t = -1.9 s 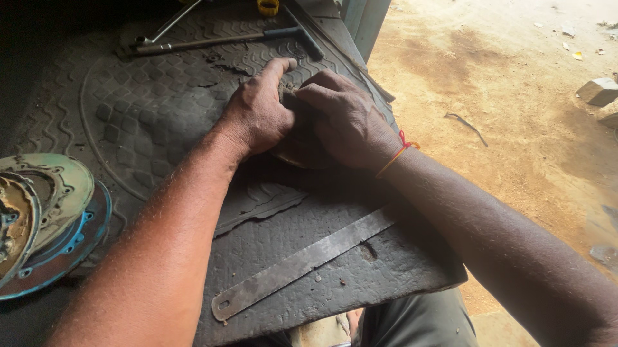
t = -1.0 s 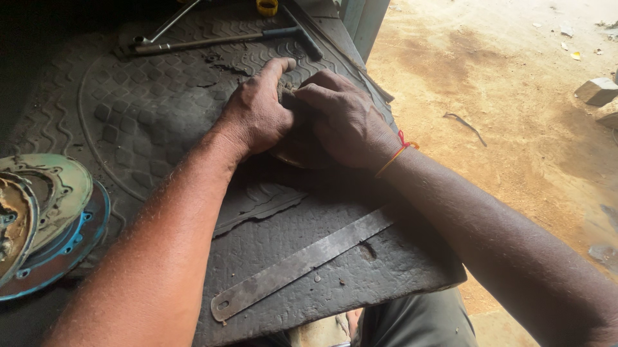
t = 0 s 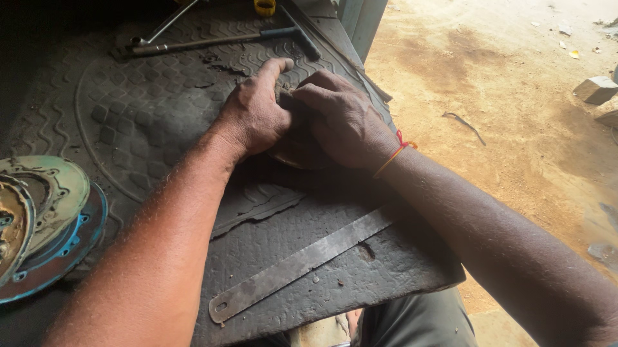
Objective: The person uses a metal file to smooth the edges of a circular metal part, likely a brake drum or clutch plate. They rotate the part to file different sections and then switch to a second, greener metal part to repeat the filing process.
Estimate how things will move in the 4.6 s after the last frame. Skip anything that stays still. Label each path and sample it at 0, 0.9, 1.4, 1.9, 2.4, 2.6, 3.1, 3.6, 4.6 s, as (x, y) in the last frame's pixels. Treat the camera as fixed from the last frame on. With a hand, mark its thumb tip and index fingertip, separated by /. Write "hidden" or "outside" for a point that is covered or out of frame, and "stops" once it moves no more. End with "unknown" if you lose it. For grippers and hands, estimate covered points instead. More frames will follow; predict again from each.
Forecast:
dark dirty knitted rag: (289, 100) (288, 101) (289, 100) (289, 100) (289, 101) (289, 101) (289, 103) (290, 103) (298, 160)
left hand: (281, 115)/(285, 60) (280, 116)/(284, 62) (280, 116)/(284, 62) (280, 117)/(286, 62) (281, 117)/(285, 63) (280, 119)/(284, 63) (281, 115)/(285, 63) (284, 118)/(285, 63) (291, 116)/(295, 83)
right hand: (321, 122)/(294, 95) (321, 124)/(294, 96) (321, 125)/(294, 96) (320, 124)/(294, 98) (320, 125)/(294, 97) (321, 125)/(295, 97) (320, 126)/(295, 98) (324, 126)/(303, 107) (334, 178)/(293, 166)

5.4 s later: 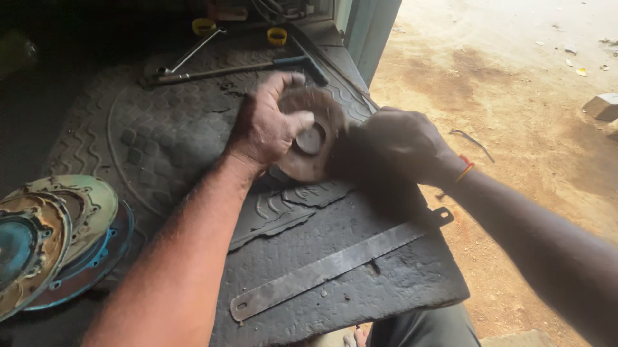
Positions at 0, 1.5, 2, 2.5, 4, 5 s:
round grey-green metal plate with brass stud and rusty underside: (308, 136) (319, 160) (323, 163) (323, 159) (317, 164) (315, 166)
dark dirty knitted rag: (362, 159) (339, 148) (314, 130) (347, 148) (347, 125) (347, 156)
left hand: (314, 112)/(309, 78) (329, 157)/(327, 133) (331, 157)/(306, 91) (331, 157)/(304, 92) (324, 158)/(328, 141) (322, 159)/(319, 150)
right hand: (371, 136)/(374, 141) (354, 148)/(342, 144) (331, 129)/(318, 125) (362, 156)/(343, 150) (343, 104)/(337, 109) (350, 153)/(349, 161)

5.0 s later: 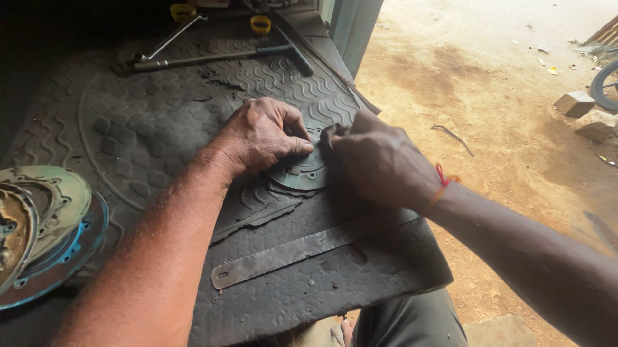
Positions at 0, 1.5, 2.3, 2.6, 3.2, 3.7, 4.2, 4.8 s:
dark dirty knitted rag: (334, 147) (323, 175) (292, 178) (312, 179) (330, 164) (289, 186) (312, 180) (342, 178)
left hand: (309, 149)/(306, 140) (310, 149)/(304, 142) (315, 139)/(300, 133) (314, 132)/(303, 113) (317, 148)/(294, 132) (321, 153)/(305, 124) stops
right hand: (337, 143)/(336, 152) (337, 182)/(301, 175) (318, 188)/(287, 187) (346, 177)/(317, 183) (354, 161)/(335, 156) (316, 190)/(283, 187) (334, 176)/(306, 176) (357, 170)/(331, 174)

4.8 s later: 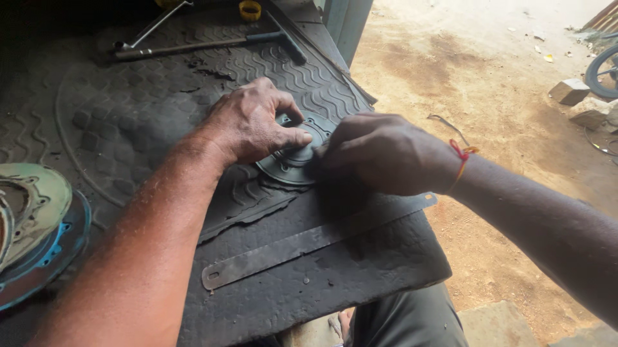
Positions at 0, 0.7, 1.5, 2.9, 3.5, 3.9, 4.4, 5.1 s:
round grey-green metal plate with brass stud and rusty underside: (297, 148) (301, 158) (295, 156) (296, 161) (299, 160) (303, 156) (296, 160) (291, 161)
dark dirty knitted rag: (333, 172) (338, 165) (291, 189) (325, 163) (322, 154) (333, 156) (324, 153) (323, 160)
left hand: (307, 145)/(296, 120) (307, 119)/(289, 102) (307, 124)/(284, 112) (296, 118)/(282, 115) (298, 104)/(285, 105) (299, 104)/(286, 103) (295, 109)/(279, 108) (292, 110)/(276, 112)
right hand: (349, 163)/(322, 167) (354, 154)/(338, 154) (314, 191)/(279, 189) (348, 148)/(314, 151) (335, 142)/(301, 133) (332, 141)/(295, 127) (333, 139)/(297, 125) (333, 141)/(305, 138)

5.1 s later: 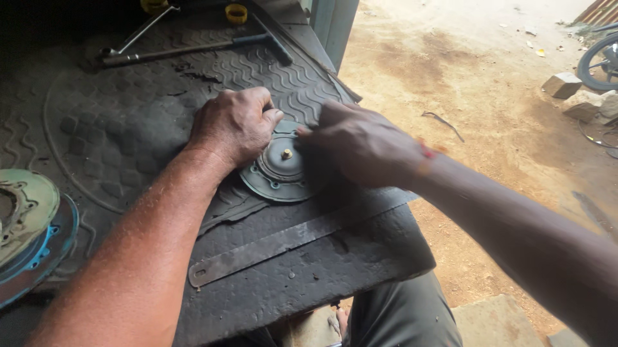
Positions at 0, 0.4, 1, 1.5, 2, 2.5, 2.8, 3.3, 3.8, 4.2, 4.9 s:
round grey-green metal plate with brass stud and rusty underside: (285, 161) (285, 159) (287, 162) (290, 156) (288, 157) (293, 159) (297, 154) (299, 156) (297, 158) (299, 157) (304, 160)
dark dirty knitted rag: (317, 159) (310, 148) (323, 163) (335, 165) (351, 159) (168, 125) stops
long flat steel saw blade: (307, 232) (307, 232) (307, 232) (307, 232) (307, 232) (307, 232) (311, 230) (475, 157) (444, 190) (582, 168) (467, 228)
left hand: (284, 112)/(269, 114) (280, 108)/(266, 110) (285, 118)/(277, 113) (283, 113)/(275, 110) (299, 118)/(276, 112) (301, 121)/(283, 111) (303, 117)/(281, 106) (302, 118)/(279, 113) (302, 118)/(281, 111) (313, 116)/(292, 105) (319, 140)/(289, 113)
right hand: (324, 140)/(297, 139) (318, 137)/(290, 125) (331, 143)/(309, 146) (330, 168)/(316, 165) (360, 140)/(342, 133) (306, 143)/(295, 118) (394, 205)/(375, 188) (496, 224)/(486, 211) (517, 226)/(506, 225) (548, 206)/(538, 207) (380, 196)/(379, 189)

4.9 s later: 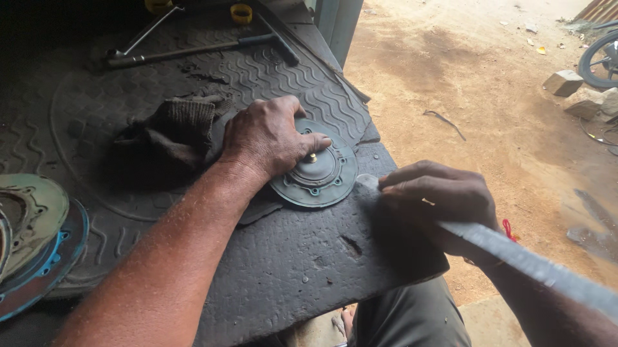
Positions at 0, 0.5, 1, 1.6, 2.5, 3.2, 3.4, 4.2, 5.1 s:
long flat steel saw blade: (488, 240) (481, 225) (479, 221) (467, 258) (478, 231) (464, 267) (475, 222) (468, 276) (474, 251)
left hand: (327, 144)/(296, 116) (330, 144)/(299, 117) (330, 145)/(299, 116) (328, 141)/(297, 113) (329, 149)/(297, 115) (318, 138)/(298, 121) (319, 133)/(300, 119) stops
right hand: (391, 203)/(390, 195) (388, 200)/(386, 195) (384, 204)/(380, 195) (379, 203)/(381, 199) (376, 192)/(380, 192) (373, 203)/(377, 202) (373, 192)/(371, 185) (374, 219)/(376, 216) (375, 212)/(370, 209)

